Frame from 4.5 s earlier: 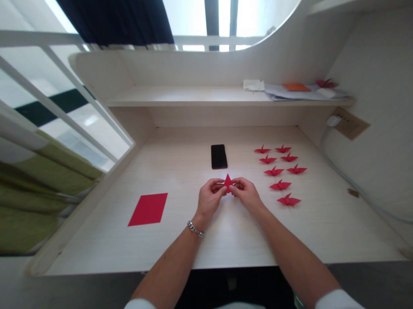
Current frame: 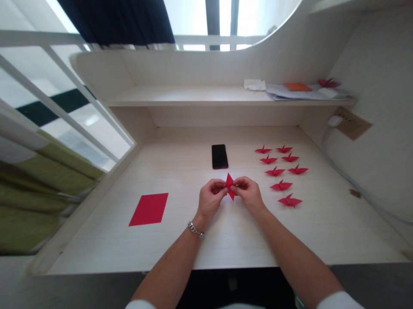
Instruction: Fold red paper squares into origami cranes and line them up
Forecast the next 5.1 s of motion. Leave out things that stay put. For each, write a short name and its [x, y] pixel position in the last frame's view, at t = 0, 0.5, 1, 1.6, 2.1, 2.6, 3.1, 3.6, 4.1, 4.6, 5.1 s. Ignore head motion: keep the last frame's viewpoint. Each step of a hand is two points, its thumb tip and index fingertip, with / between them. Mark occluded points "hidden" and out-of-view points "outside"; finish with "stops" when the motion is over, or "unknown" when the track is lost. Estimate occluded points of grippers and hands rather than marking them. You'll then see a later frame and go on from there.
right hand: [230, 187]/[234, 185] [235, 184]/[234, 185] [230, 189]/[235, 185] [230, 187]/[234, 181] [226, 193]/[229, 188] [227, 192]/[228, 184] [229, 192]/[230, 185] [230, 192]/[230, 190] stops

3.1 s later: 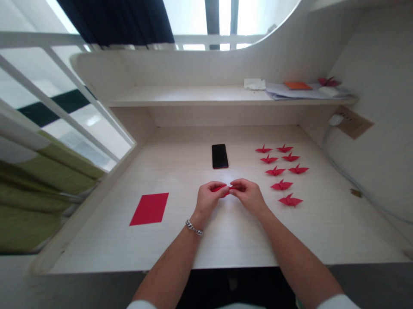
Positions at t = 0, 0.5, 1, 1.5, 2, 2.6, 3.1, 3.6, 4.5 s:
right hand: [230, 191]/[230, 185] [230, 191]/[230, 190] [229, 191]/[228, 191] [231, 189]/[231, 189] [230, 188]/[231, 192] [233, 187]/[234, 191] [233, 189]/[233, 193] [234, 188]/[235, 193] [232, 187]/[230, 182]

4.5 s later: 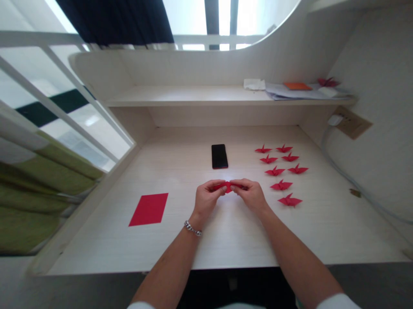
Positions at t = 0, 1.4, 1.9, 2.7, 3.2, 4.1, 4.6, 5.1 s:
partly folded red paper crane: [228, 186] [230, 196] [230, 196] [230, 195] [230, 195] [229, 196] [230, 196] [226, 184]
left hand: [228, 188]/[225, 182] [231, 194]/[229, 191] [229, 193]/[230, 191] [228, 192]/[229, 189] [230, 192]/[229, 189] [230, 193]/[225, 188] [230, 194]/[227, 186] [224, 185]/[221, 181]
right hand: [231, 188]/[230, 182] [231, 194]/[230, 190] [233, 193]/[230, 189] [231, 190]/[231, 188] [231, 190]/[230, 188] [230, 191]/[231, 187] [231, 193]/[234, 188] [232, 186]/[229, 183]

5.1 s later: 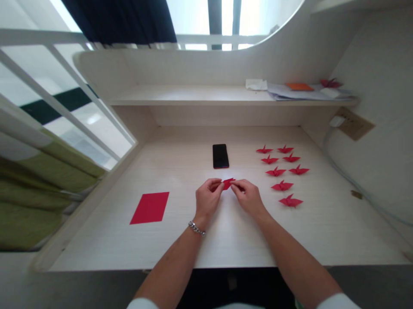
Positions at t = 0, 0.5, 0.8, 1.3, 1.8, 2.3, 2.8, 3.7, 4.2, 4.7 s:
partly folded red paper crane: [227, 184] [231, 187] [230, 193] [231, 196] [231, 193] stops
left hand: [225, 185]/[222, 181] [226, 187]/[225, 179] [232, 191]/[231, 189] [231, 193]/[230, 191] [230, 191]/[229, 188] [231, 191]/[227, 187] [229, 190]/[225, 186] stops
right hand: [233, 185]/[229, 183] [234, 185]/[233, 186] [232, 191]/[230, 190] [232, 193]/[230, 190] [233, 190]/[231, 188] [232, 191]/[229, 189] [232, 192]/[230, 188] [234, 191]/[231, 190] stops

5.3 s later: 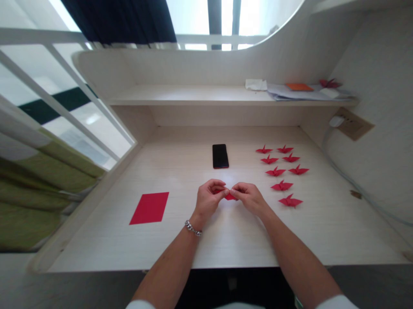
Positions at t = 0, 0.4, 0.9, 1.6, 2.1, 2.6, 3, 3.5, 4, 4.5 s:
partly folded red paper crane: [230, 196] [229, 193] [230, 190] [230, 187] [229, 187] [230, 190] [230, 192] stops
right hand: [231, 191]/[230, 195] [230, 191]/[230, 193] [231, 188]/[231, 188] [232, 188]/[231, 182] [232, 189]/[230, 185] [232, 191]/[231, 188] stops

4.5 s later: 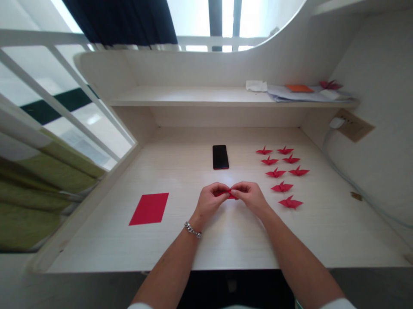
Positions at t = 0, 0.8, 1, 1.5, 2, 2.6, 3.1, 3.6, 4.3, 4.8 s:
partly folded red paper crane: [231, 195] [230, 193] [230, 194] [230, 196] [231, 195] [230, 193] [230, 195] [231, 196] [228, 183] [230, 187]
left hand: [232, 194]/[230, 191] [229, 192]/[229, 187] [230, 192]/[228, 186] [231, 193]/[226, 186] [231, 192]/[229, 187] [230, 191]/[227, 186] [230, 192]/[227, 188] [231, 194]/[227, 188] [231, 190]/[232, 184] [225, 187]/[224, 180]

